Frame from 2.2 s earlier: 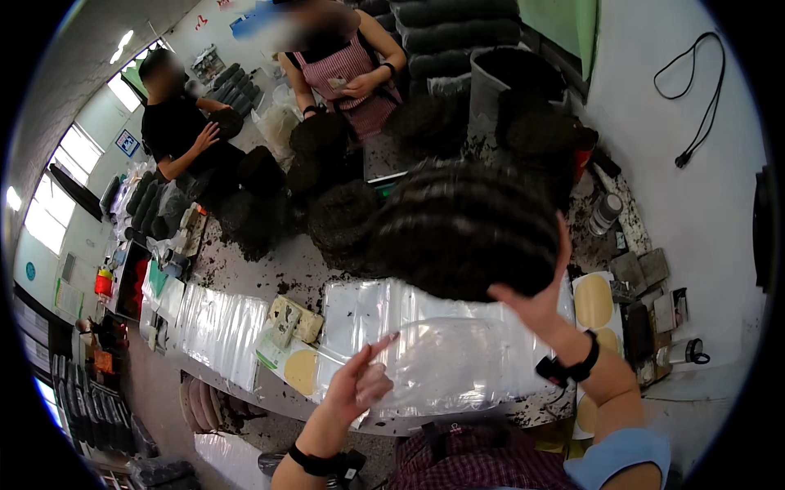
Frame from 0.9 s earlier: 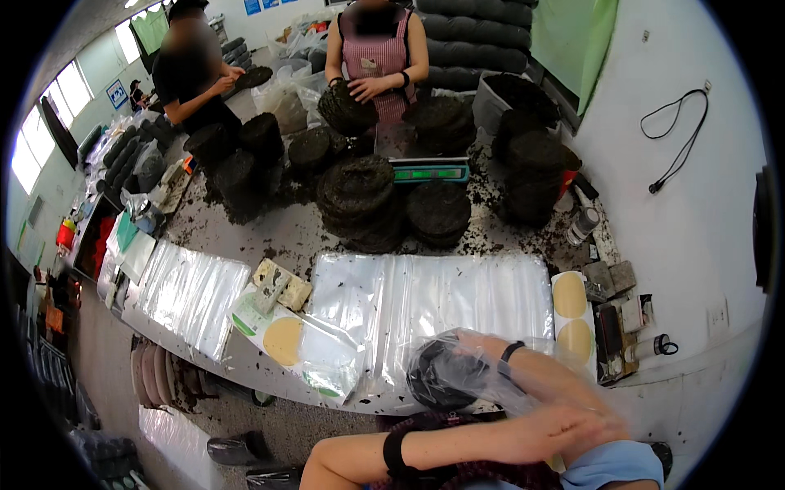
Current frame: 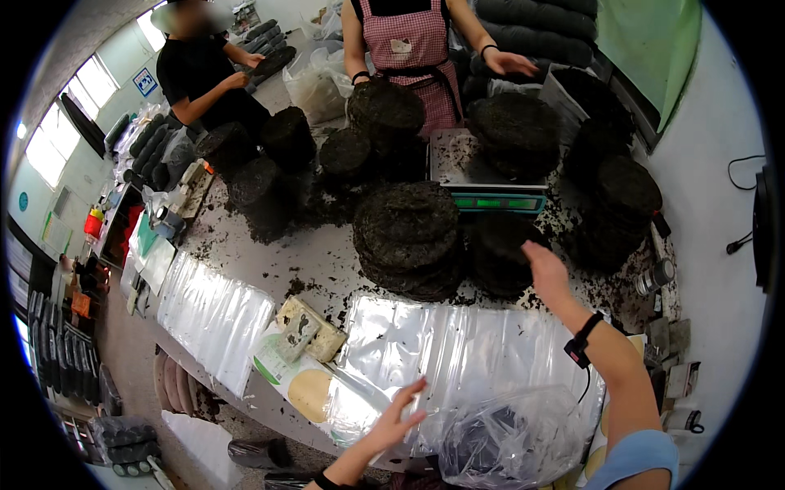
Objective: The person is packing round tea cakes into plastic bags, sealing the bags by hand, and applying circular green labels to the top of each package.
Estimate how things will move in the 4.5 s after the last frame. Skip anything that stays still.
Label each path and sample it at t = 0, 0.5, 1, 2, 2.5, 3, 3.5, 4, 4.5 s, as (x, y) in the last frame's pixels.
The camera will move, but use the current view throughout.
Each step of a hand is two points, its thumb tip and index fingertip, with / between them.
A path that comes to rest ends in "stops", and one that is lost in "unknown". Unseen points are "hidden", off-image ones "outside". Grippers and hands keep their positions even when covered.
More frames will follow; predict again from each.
clear plastic bag: (509, 439) (509, 439) (509, 439) (509, 439) (509, 439) (477, 438) outside outside outside
stack of dark round tea cakes: (405, 223) (405, 223) (400, 227) (456, 348) (462, 350) (562, 311) (492, 399) (485, 455) (504, 404)
left hand: (425, 409)/(421, 376) (360, 211)/(337, 216) (360, 212)/(371, 219) (425, 372)/(406, 305) (440, 378)/(443, 328) (427, 424)/(436, 418) (390, 407)/(415, 400) (485, 453)/(497, 446) outside/(555, 452)
right hand: (536, 265)/(528, 245) (444, 250)/(460, 206) (423, 213)/(444, 222) (488, 369)/(503, 317) (489, 367)/(496, 327) (580, 346)/(609, 315) (539, 457)/(574, 396) (483, 467)/(472, 438) (459, 461)/(444, 449)

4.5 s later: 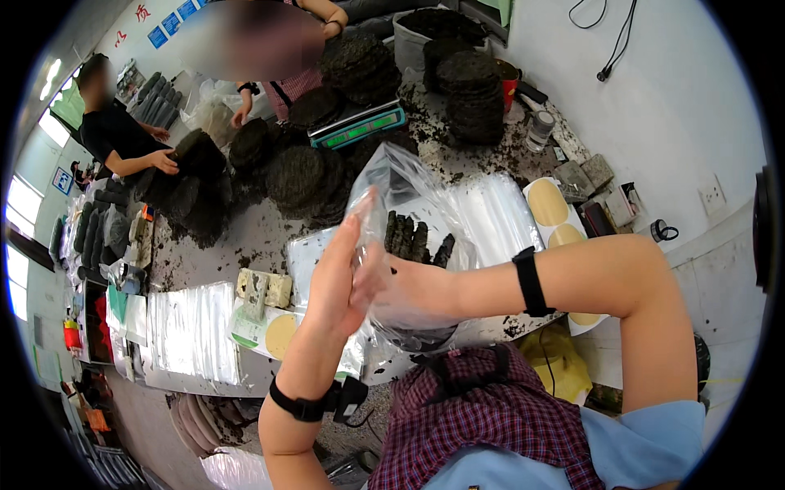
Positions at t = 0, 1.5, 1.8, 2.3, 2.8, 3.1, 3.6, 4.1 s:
clear plastic bag: (411, 251) (405, 317) (388, 300) (374, 282) (374, 282) (374, 282) (374, 282) (369, 294)
stack of dark round tea cakes: (415, 251) (416, 308) stops
stack of dark round tea cakes: (298, 180) (298, 180) (298, 180) (308, 183) (319, 193) (324, 194) (335, 174) (343, 180)
left hand: (354, 216)/(386, 192) (364, 250)/(420, 210) (297, 299)/(348, 301) (286, 247)/(289, 249) (290, 190)/(277, 197) (291, 193)/(286, 195) (283, 209)/(304, 222) (279, 255)/(300, 267)
right hand: (393, 305)/(374, 298) (457, 342)/(435, 321) (345, 167)/(339, 179) (320, 179)/(342, 168) (334, 180)/(359, 159) (326, 164)/(353, 167) (349, 145)/(350, 152) (353, 163)/(373, 164)

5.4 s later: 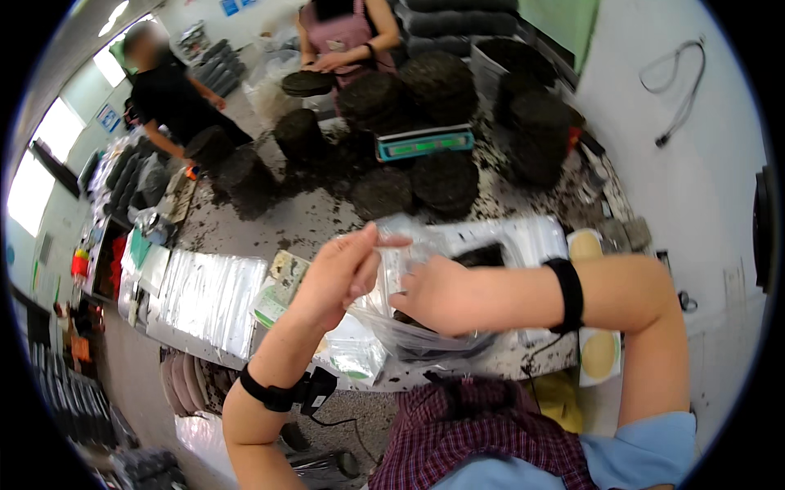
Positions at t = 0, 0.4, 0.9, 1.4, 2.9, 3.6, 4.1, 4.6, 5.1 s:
clear plastic bag: (429, 306) (450, 324) (432, 326) (426, 306) (445, 273) (452, 248) (449, 264) (453, 260) (450, 270)
stack of dark round tea cakes: (448, 294) (428, 323) (446, 356) (446, 356) hidden hidden hidden hidden hidden
stack of dark round tea cakes: (381, 194) (381, 194) (381, 194) (379, 207) (438, 317) (430, 321) (430, 321) (430, 321) hidden
stack of dark round tea cakes: (444, 181) (444, 181) (444, 181) (444, 181) (444, 181) (437, 187) (452, 174) (454, 158) (427, 157)
left hand: (362, 229)/(396, 238) (367, 247)/(421, 242) (315, 288)/(348, 296) (259, 338)/(280, 347) (304, 201)/(358, 192) (278, 226)/(308, 236) (267, 254)/(306, 266) (279, 243)/(321, 242) (304, 180)/(325, 166)
right hand: (443, 329)/(414, 298) (436, 330)/(419, 298) (459, 254)/(426, 255) (392, 208)/(420, 220) (475, 311)/(452, 297) (453, 190)/(473, 207) (463, 203)/(484, 167) (466, 176)/(489, 149) (488, 185)/(479, 125)

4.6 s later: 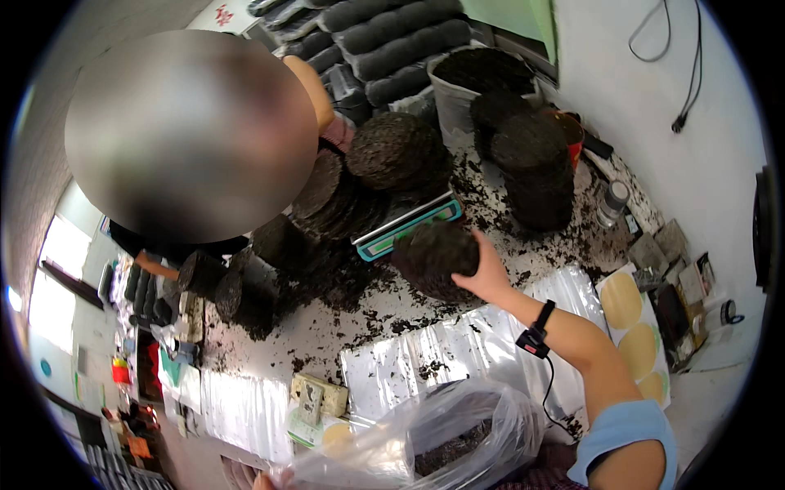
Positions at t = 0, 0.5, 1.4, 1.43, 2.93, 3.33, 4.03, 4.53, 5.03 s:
clear plastic bag: (435, 441) (425, 467) outside outside outside outside outside outside (466, 484)
stack of dark round tea cakes: (435, 260) (349, 408) (486, 470) (479, 476) hidden hidden hidden hidden hidden
left hand: (254, 475)/(289, 467) (252, 415)/(262, 405) outside outside (136, 455)/(128, 413) (150, 459)/(145, 427) outside/(456, 489) outside/(296, 461) (397, 453)/(422, 441)
right hand: (455, 275)/(475, 231) (433, 432)/(408, 348) (514, 467)/(509, 410) (514, 468)/(509, 421) unknown

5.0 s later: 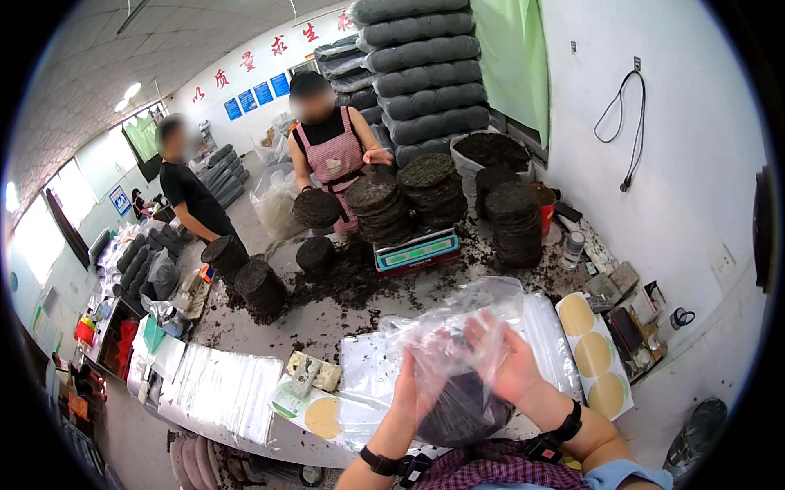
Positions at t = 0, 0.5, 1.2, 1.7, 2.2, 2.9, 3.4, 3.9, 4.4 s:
clear plastic bag: (460, 374) (473, 400) (465, 391) (464, 385) (473, 379) (467, 368) (464, 374) (507, 343) (498, 301)
left hand: (410, 345)/(431, 333) (484, 388)/(493, 357) (450, 387)/(443, 377) (438, 375)/(423, 379) (422, 388)/(423, 396) (454, 386)/(446, 361) (449, 412)/(444, 400) (467, 366)/(465, 329) (476, 295)/(471, 282)
right hand: (507, 323)/(484, 322) (492, 347)/(481, 345) (468, 412)/(477, 394) (447, 392)/(442, 339) (496, 364)/(507, 355) (475, 379)/(477, 350) (476, 351)/(485, 352) (580, 343)/(586, 337) (515, 279)/(517, 273)

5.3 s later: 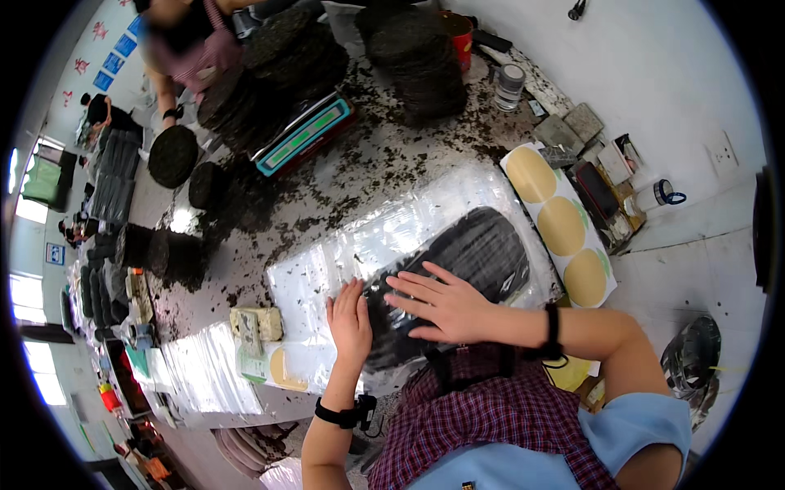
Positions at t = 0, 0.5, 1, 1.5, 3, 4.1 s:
clear plastic bag: (448, 284) (406, 251) (382, 209) (390, 215) (459, 398) (422, 339)
sheet of round labels: (561, 225) (561, 225) (561, 225) (561, 225) (561, 225) (509, 255)
left hand: (365, 300)/(360, 283) (363, 281)/(339, 259) (341, 207)/(338, 197) (362, 231)/(355, 214) (325, 374)/(321, 361) (330, 433)/(314, 417)
right hand: (417, 328)/(397, 291) (381, 246)/(373, 225) (364, 187)/(367, 180) (382, 206)/(368, 189) (495, 402)/(516, 383) (528, 228)/(529, 218)

